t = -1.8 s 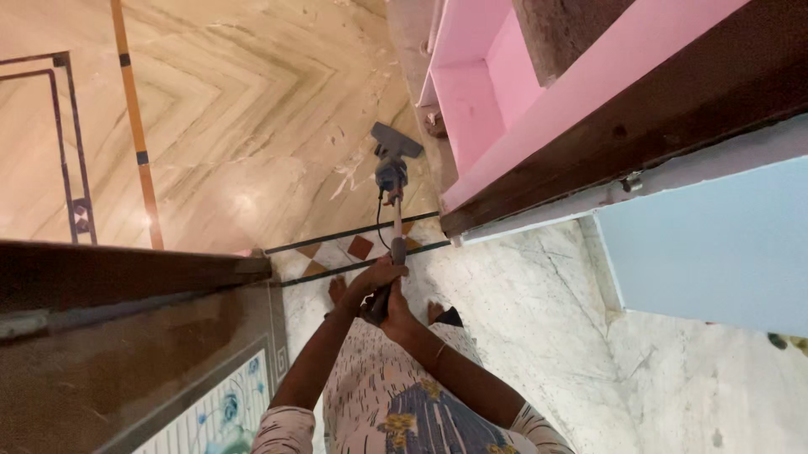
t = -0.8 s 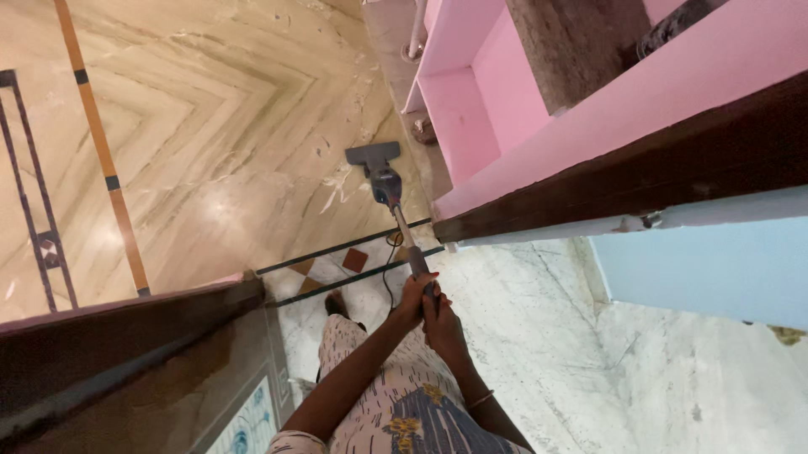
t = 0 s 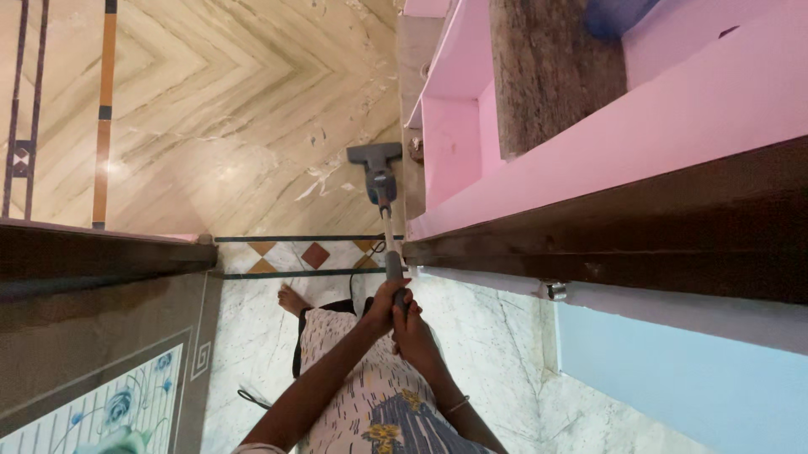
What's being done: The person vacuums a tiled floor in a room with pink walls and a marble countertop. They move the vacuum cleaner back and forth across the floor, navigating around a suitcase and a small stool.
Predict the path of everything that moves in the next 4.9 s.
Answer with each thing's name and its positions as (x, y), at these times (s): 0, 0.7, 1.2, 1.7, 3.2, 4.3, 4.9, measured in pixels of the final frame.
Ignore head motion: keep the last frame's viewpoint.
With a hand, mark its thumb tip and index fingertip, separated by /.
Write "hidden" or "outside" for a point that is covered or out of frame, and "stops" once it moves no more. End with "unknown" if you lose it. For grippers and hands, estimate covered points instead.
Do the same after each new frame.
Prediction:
gray corded stick vacuum cleaner: (383, 197) (379, 157) (377, 172) (348, 109) (315, 73) outside outside
left hand: (405, 279)/(406, 287) (401, 227)/(403, 238) (406, 248)/(407, 267) (382, 190)/(384, 212) (355, 180)/(360, 193) (338, 89)/(352, 109) (291, 62)/(303, 81)
right hand: (395, 307)/(398, 319) (393, 252)/(389, 261) (402, 272)/(391, 285) (370, 210)/(362, 219) (333, 172)/(328, 194) (308, 56)/(316, 85) (266, 59)/(279, 83)

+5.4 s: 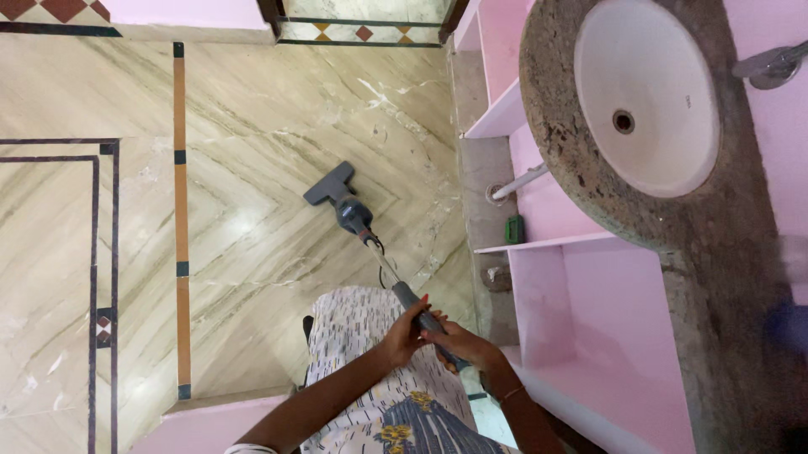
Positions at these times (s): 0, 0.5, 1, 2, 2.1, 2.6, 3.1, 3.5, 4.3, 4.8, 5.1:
gray corded stick vacuum cleaner: (360, 226) (368, 221) (367, 219) (337, 207) (332, 205) (321, 201) (314, 204) (302, 195) (313, 213) (312, 219) (319, 223)
left hand: (422, 299)/(430, 304) (419, 277)/(424, 287) (393, 277)/(406, 275) (382, 260)/(396, 262) (379, 251)/(394, 254) (355, 239)/(373, 242) (349, 231)/(365, 232) (339, 222)/(355, 225) (339, 248)/(358, 247) (347, 240)/(364, 244) (366, 245)/(374, 253)
right hand: (426, 331)/(428, 334) (431, 311)/(428, 319) (411, 298)/(411, 308) (400, 276)/(409, 297) (398, 265)/(408, 288) (373, 251)/(380, 275) (370, 244)/(376, 263) (358, 235)/(365, 255) (358, 264)/(363, 275) (370, 258)/(375, 270) (373, 269)/(377, 277)

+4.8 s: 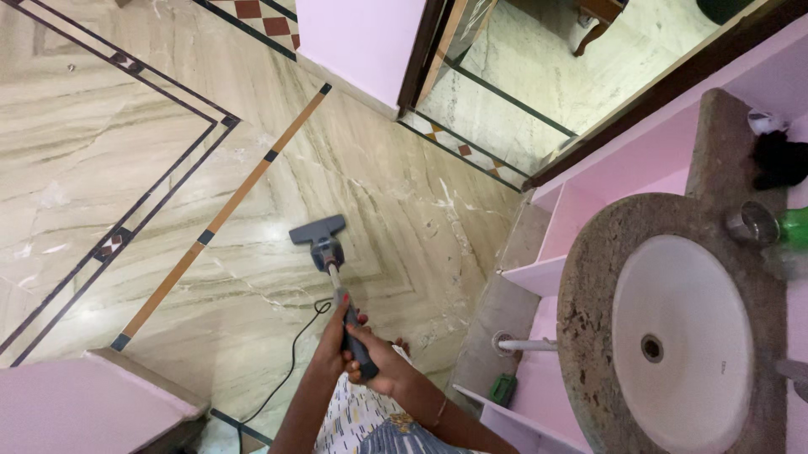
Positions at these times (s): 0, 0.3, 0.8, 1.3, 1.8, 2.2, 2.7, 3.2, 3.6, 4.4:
gray corded stick vacuum cleaner: (330, 262) (333, 269) (322, 254) (314, 257) (312, 269) (302, 248) (300, 268) (285, 237) (293, 276) (284, 265)
left hand: (345, 298)/(356, 311) (357, 313)/(360, 324) (366, 300)/(370, 313) (362, 303)/(364, 315) (354, 291)/(358, 305) (342, 291)/(346, 303) (342, 295)/(349, 310) (342, 284)/(344, 297) (344, 303)/(346, 311) (343, 297)/(345, 308)
right hand: (353, 326)/(350, 340) (349, 338)/(347, 348) (360, 320)/(358, 338) (358, 324)/(355, 343) (357, 315)/(352, 333) (340, 309)/(336, 335) (346, 317)/(340, 340) (338, 304)/(338, 328) (340, 324)/(339, 340) (340, 315)/(341, 337)

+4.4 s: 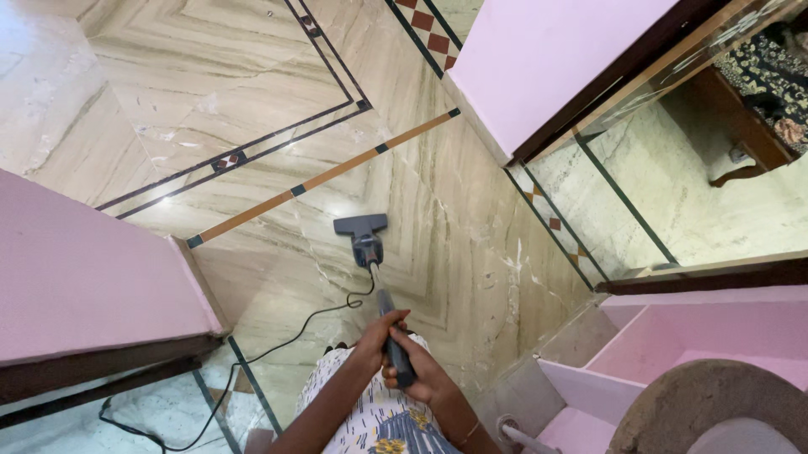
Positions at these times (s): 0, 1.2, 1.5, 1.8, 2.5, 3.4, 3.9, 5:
gray corded stick vacuum cleaner: (370, 259) (381, 227) (394, 245) (396, 251) (396, 248) (396, 250) (365, 224) (373, 251)
left hand: (403, 312)/(400, 322) (427, 261)/(433, 272) (435, 270)/(442, 285) (424, 277)/(431, 287) (429, 278)/(433, 289) (428, 288)/(433, 298) (406, 259)/(409, 271) (408, 271)/(416, 285)
right hand: (397, 329)/(389, 349) (434, 276)/(430, 298) (444, 282)/(441, 302) (436, 294)/(436, 318) (439, 296)/(439, 319) (439, 309)/(437, 326) (410, 276)/(409, 299) (427, 292)/(425, 313)

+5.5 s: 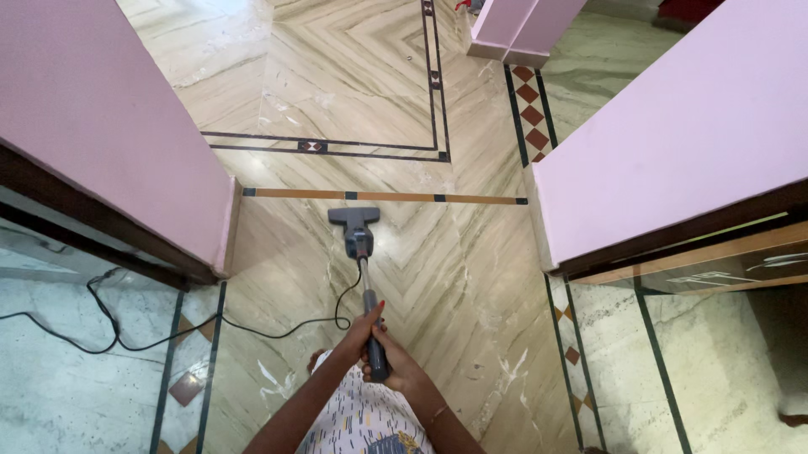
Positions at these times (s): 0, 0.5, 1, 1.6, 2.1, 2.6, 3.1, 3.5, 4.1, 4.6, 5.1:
gray corded stick vacuum cleaner: (361, 252) (362, 276) (357, 244) (348, 243) (335, 226) (326, 209) (344, 221) (343, 194) (366, 212) (364, 219) (350, 228)
left hand: (380, 303)/(383, 320) (394, 309)/(397, 329) (381, 290)/(384, 307) (360, 286)/(364, 301) (362, 257)/(367, 273) (337, 259)/(343, 273) (371, 255)/(377, 273) (370, 237)/(376, 251) (385, 245)/(396, 257) (390, 242)/(396, 255) (370, 255)/(385, 264)
right hand: (379, 324)/(369, 344) (393, 333)/(382, 354) (380, 309)/(375, 329) (359, 307)/(353, 315) (361, 277)/(358, 291) (332, 278)/(323, 293) (371, 278)/(366, 292) (372, 257)/(373, 276) (394, 264)/(393, 282) (400, 258)/(403, 277) (382, 271)/(384, 293)

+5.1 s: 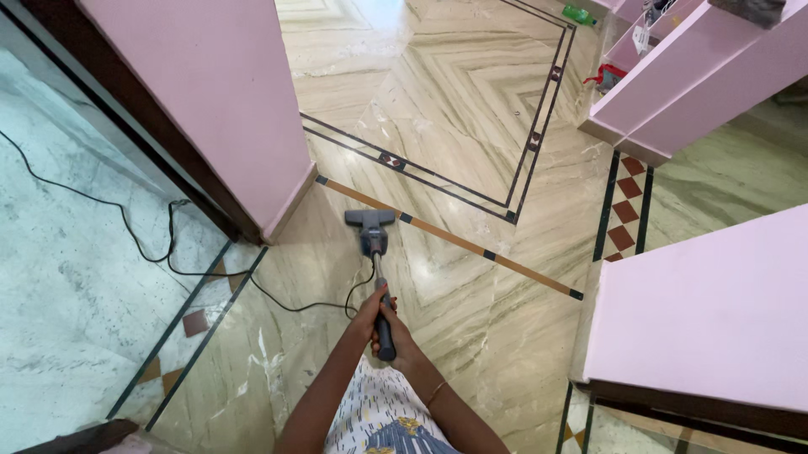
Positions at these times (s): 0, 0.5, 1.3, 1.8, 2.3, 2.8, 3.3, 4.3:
gray corded stick vacuum cleaner: (375, 250) (363, 293) (358, 295) (353, 269) (356, 290) (356, 276) (358, 287) (349, 271)
left hand: (384, 283)/(395, 297) (385, 327)/(392, 344) (371, 326)/(377, 339) (368, 307)/(375, 323) (374, 323)/(378, 348) (380, 315)/(385, 333) (377, 330)/(379, 346) (362, 312)/(369, 327)
right hand: (385, 303)/(378, 325) (379, 352)/(371, 377) (364, 357)/(356, 373) (362, 333)/(356, 352) (372, 347)/(359, 370) (379, 341)/(367, 361) (369, 359)/(363, 375) (353, 347)/(350, 357)

